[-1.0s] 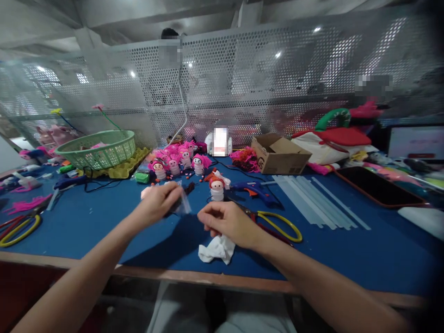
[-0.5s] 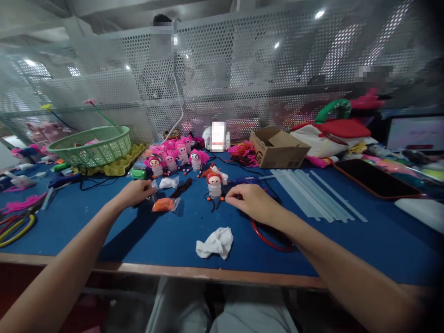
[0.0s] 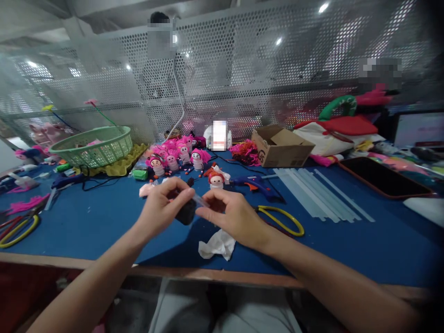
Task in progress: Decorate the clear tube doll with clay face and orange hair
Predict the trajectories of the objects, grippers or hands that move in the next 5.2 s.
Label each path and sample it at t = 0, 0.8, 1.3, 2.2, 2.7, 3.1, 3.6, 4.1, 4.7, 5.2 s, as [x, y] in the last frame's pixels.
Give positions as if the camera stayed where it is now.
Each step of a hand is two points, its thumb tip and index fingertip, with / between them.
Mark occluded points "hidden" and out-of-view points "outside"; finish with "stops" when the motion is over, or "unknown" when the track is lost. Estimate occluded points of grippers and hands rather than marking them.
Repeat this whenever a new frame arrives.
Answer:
small plastic bag of black clay: [187, 211] [198, 211] [151, 197] [144, 198] stops
left hand: [191, 189]/[187, 195] [192, 200]/[189, 203] [159, 189]/[162, 186] [196, 228]/[206, 217] [197, 226]/[206, 215] [198, 226]/[206, 215] [198, 226]/[205, 215] [198, 225]/[205, 214] [200, 225]/[206, 215] [200, 215]/[208, 214]
right hand: [199, 210]/[203, 207] [211, 201]/[210, 200] [240, 212]/[233, 213] [239, 223]/[234, 214] [237, 223]/[233, 214] [237, 223]/[233, 214] [237, 223]/[233, 214] [236, 222]/[231, 213] [237, 222]/[232, 214] [242, 213]/[235, 212]

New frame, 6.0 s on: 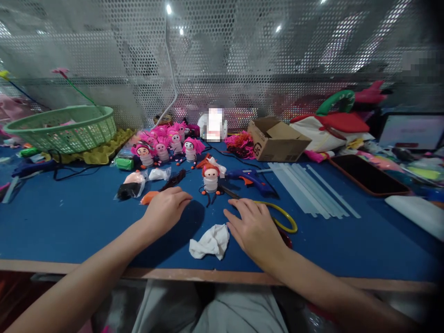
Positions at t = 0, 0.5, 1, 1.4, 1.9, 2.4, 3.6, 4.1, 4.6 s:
left hand: [188, 198]/[192, 200] [188, 202]/[190, 202] [188, 202]/[191, 202] [188, 202]/[191, 203] [188, 201]/[191, 201] [189, 201]/[192, 202] [216, 195]/[216, 193] [212, 194]/[212, 197] [211, 195]/[213, 197]
right hand: [229, 218]/[224, 210] [228, 220]/[224, 210] [228, 220]/[225, 210] [231, 214]/[225, 209] [234, 202]/[228, 202] [233, 210]/[234, 213] [217, 196]/[216, 197] stops

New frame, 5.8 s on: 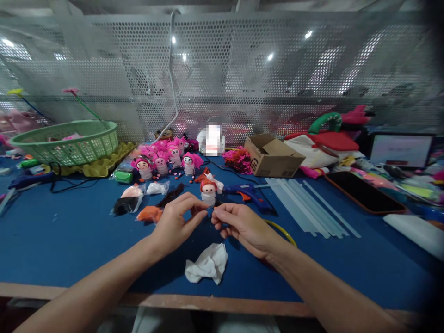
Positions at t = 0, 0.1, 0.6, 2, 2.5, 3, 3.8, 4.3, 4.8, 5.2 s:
left hand: [205, 212]/[210, 210] [205, 212]/[210, 210] [216, 217]/[214, 217] [207, 216]/[209, 215] [208, 215]/[210, 215] [212, 216]/[211, 217] stops

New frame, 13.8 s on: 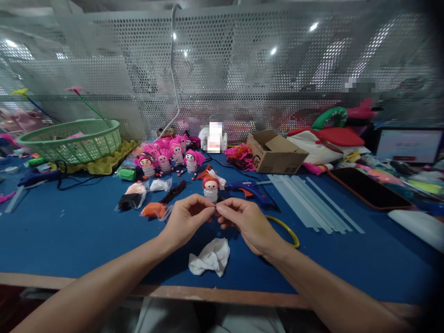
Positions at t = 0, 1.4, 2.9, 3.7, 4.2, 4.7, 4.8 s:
left hand: [219, 210]/[214, 211] [217, 204]/[213, 205] [221, 208]/[217, 203] [219, 206]/[216, 206] [210, 196]/[204, 177] [216, 197]/[209, 175] [217, 197]/[209, 175]
right hand: [216, 206]/[215, 211] [215, 203]/[216, 208] [218, 202]/[220, 206] [216, 203]/[219, 208] [219, 186]/[220, 190] stops

